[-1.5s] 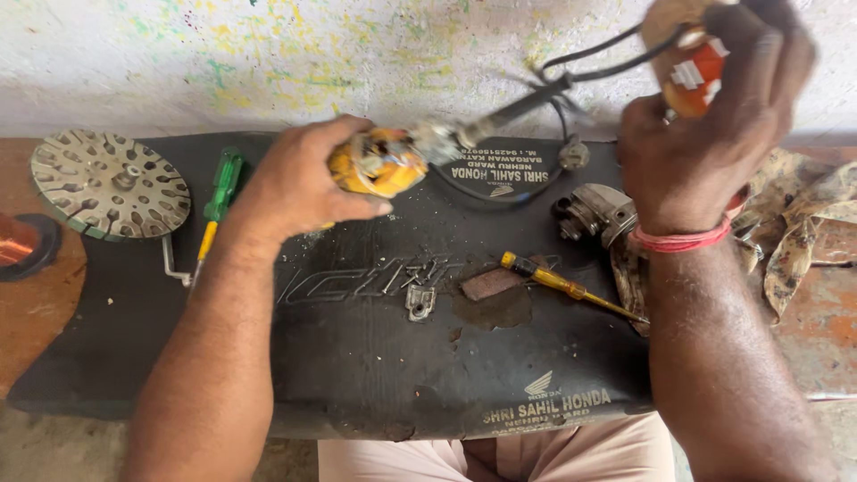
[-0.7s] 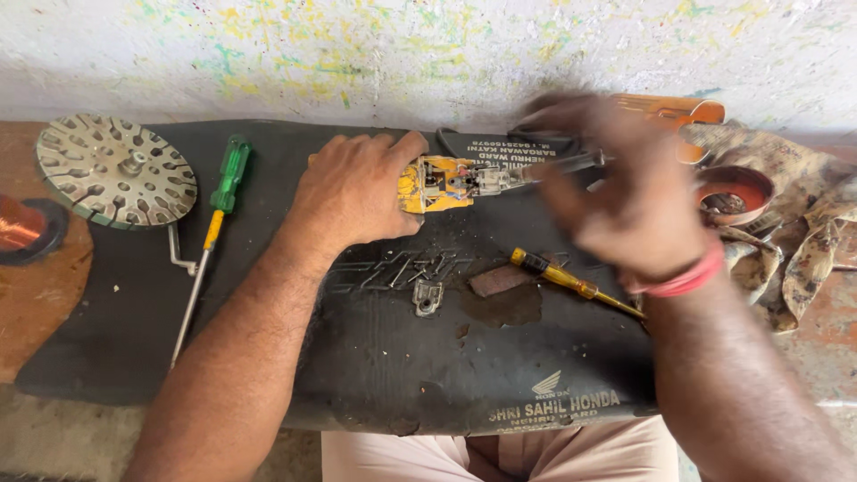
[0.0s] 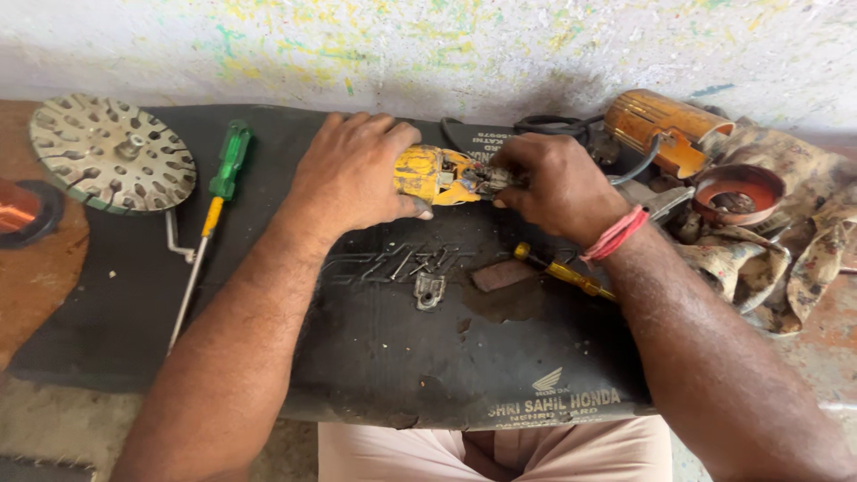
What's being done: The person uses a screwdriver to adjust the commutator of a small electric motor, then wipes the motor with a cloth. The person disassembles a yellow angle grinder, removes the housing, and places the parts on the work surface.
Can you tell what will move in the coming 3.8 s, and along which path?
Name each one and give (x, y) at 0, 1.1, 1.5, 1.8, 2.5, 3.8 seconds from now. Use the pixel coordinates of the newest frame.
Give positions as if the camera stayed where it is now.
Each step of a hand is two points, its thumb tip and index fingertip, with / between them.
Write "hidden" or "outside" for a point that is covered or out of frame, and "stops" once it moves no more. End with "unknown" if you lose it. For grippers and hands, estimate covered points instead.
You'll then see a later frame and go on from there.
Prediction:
red-orange plastic ring baffle: (739, 194) (739, 194) (745, 179) (579, 255) (493, 254) (493, 254)
motor armature: hidden hidden hidden (733, 197) hidden (702, 174)
left hand: (421, 219)/(412, 137) (429, 200)/(412, 134) stops
right hand: (500, 201)/(498, 165) (823, 188)/(842, 187) (731, 209)/(743, 183) (577, 298)/(591, 258) (707, 154)/(732, 112) (696, 192)/(711, 166)

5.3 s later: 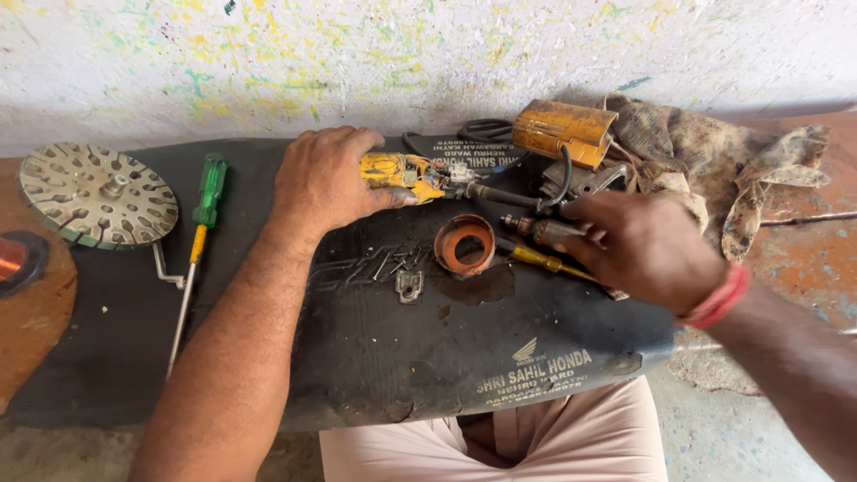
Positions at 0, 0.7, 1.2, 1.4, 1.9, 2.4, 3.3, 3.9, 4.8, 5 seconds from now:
yellow angle grinder body: (382, 174) (382, 174) (380, 175) (377, 175) (379, 176) (384, 173) (385, 175) (385, 178) (402, 179) (403, 177)
dirty patterned cloth: (703, 167) (703, 167) (698, 183) (740, 154) (750, 200) (713, 198) (740, 174) (620, 159) (631, 169) (629, 159)
left hand: (402, 203)/(379, 143) (403, 203)/(377, 145) (400, 205)/(376, 146) (399, 205)/(374, 144) (401, 206)/(375, 145) (404, 205)/(378, 146) (405, 208)/(381, 146) (408, 212)/(384, 146) (426, 218)/(385, 153) (426, 215)/(385, 156)
right hand: (566, 230)/(573, 211) (755, 137)/(778, 114) (715, 128)/(719, 116) (719, 81)/(716, 70) (791, 53)/(775, 52) (758, 115)/(743, 123) (728, 108)/(738, 97) (463, 173)/(459, 166) (472, 149)/(478, 140) (473, 143)/(476, 136)

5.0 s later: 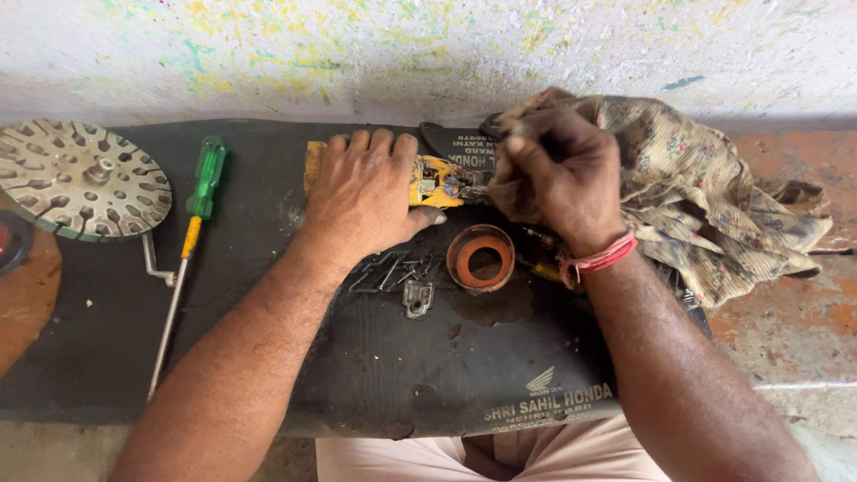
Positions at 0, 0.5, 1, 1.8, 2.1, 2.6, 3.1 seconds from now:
right hand: (499, 152)/(502, 143) (486, 152)/(498, 150) (468, 190)/(481, 175) (516, 155)/(519, 146) (471, 191)/(476, 178) (491, 193)/(492, 184) (476, 193)/(477, 164)

